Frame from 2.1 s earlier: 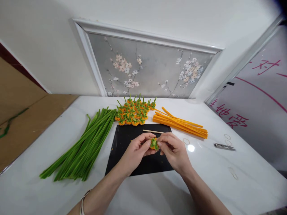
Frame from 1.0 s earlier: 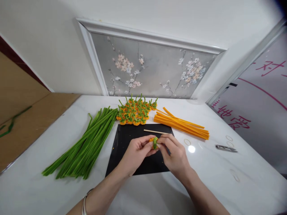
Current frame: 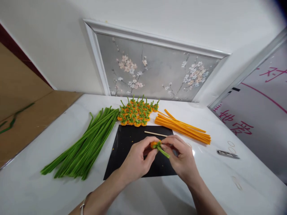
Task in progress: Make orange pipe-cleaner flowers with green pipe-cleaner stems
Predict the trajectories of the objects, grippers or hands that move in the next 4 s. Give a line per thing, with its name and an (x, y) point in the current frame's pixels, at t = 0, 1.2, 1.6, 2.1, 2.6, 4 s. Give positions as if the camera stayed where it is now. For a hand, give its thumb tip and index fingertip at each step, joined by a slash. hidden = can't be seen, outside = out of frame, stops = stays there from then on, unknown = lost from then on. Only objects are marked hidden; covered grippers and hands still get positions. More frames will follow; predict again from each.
left hand: (156, 151)/(161, 144) (157, 145)/(158, 136) (149, 145)/(155, 133) (151, 138)/(155, 137) (154, 146)/(156, 143) (155, 143)/(153, 134)
right hand: (165, 145)/(162, 145) (163, 146)/(160, 145) (154, 153)/(153, 154) (161, 146)/(155, 149) (160, 147)/(157, 144) (165, 141)/(163, 140)

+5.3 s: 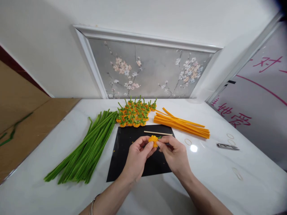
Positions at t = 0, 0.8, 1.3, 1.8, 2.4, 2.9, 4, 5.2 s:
left hand: (155, 141)/(154, 140) (156, 141)/(157, 137) (155, 141)/(156, 141) (153, 140)/(157, 138) (155, 147)/(157, 137) (150, 136)/(158, 137) (157, 150)/(159, 137) (159, 151)/(162, 139)
right hand: (159, 141)/(158, 143) (163, 139)/(161, 136) (156, 145)/(157, 144) (156, 147)/(155, 140) (157, 147)/(155, 141) (157, 146)/(156, 141) (158, 147)/(155, 140) (159, 147)/(159, 144)

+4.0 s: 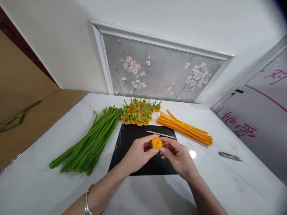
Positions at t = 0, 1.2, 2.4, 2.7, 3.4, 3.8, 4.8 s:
orange pipe-cleaner flower with green stem: (157, 143) (158, 143) (157, 143) (158, 145) (156, 136) (155, 139) (151, 141)
left hand: (160, 150)/(162, 137) (162, 150)/(166, 140) (160, 153)/(161, 138) (161, 153)/(163, 140) (158, 143)/(157, 131) (155, 140)/(157, 132) (156, 141)/(156, 135)
right hand: (161, 147)/(158, 139) (163, 147)/(163, 144) (166, 148)/(165, 139) (166, 145)/(166, 139) (167, 141)/(162, 142) (164, 143)/(160, 142) (168, 149)/(157, 143)

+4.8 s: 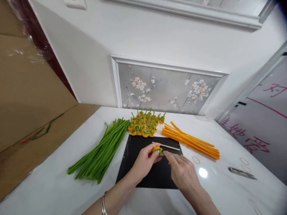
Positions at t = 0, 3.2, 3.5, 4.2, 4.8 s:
left hand: (162, 151)/(162, 145) (159, 150)/(160, 148) (158, 149)/(159, 148) (158, 151)/(160, 150) (158, 152)/(160, 151)

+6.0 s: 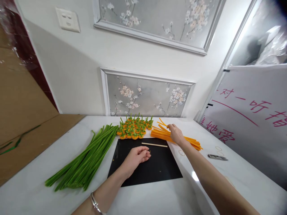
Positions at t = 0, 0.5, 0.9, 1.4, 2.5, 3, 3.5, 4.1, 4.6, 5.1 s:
orange pipe cleaner: (179, 134) (182, 124) (157, 175) (134, 176) (131, 186) (134, 182) (134, 185) (130, 187) (127, 189) (127, 191)
orange pipe cleaner: (179, 133) (182, 123) (160, 175) (171, 160) (175, 171) (178, 168) (176, 157) (172, 164) (176, 171) (177, 174)
left hand: (148, 150)/(150, 150) (149, 147)/(150, 147) (141, 137)/(144, 137) (144, 143)/(142, 145) (145, 149)/(147, 157) (148, 151)/(147, 160) (145, 156)/(144, 162) (148, 151)/(145, 163) (152, 156)/(147, 168) (150, 153)/(147, 169)
right hand: (172, 130)/(167, 128) (177, 122)/(173, 120) (143, 154)/(143, 160) (152, 147)/(147, 148) (148, 153)/(145, 146) (151, 153)/(145, 154) (153, 159)/(145, 158) (149, 157)/(147, 157) (149, 159)/(145, 159) (149, 157)/(145, 159)

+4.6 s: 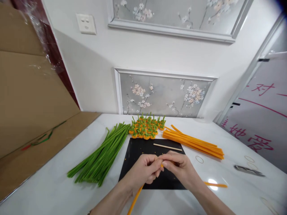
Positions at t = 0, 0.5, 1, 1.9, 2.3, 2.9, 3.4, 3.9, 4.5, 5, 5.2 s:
orange pipe cleaner: (139, 191) (140, 193) (138, 195) (129, 206) (128, 209) (134, 201) (139, 205) (129, 205) (124, 211) (136, 199) (134, 201)
orange pipe cleaner: (195, 180) (196, 184) (199, 180) (198, 179) (198, 181) (197, 181) (194, 168) (195, 170) (198, 173) (195, 166) (194, 166)
left hand: (165, 159)/(160, 171) (164, 155)/(160, 172) (167, 159)/(165, 172) (163, 159)/(160, 166) (166, 163)/(163, 168) (164, 158)/(163, 168) (168, 161)/(163, 171) (160, 164)/(158, 171) (158, 165)/(155, 171) (163, 157)/(163, 172) (166, 160)/(161, 172)
right hand: (163, 162)/(158, 161) (162, 159)/(158, 160) (165, 157)/(161, 156) (167, 158)/(159, 154) (167, 160)/(159, 157) (167, 159)/(161, 158) (168, 161)/(160, 158) (168, 162)/(156, 156) (166, 161)/(160, 160) (170, 160)/(163, 164) (169, 161)/(163, 163)

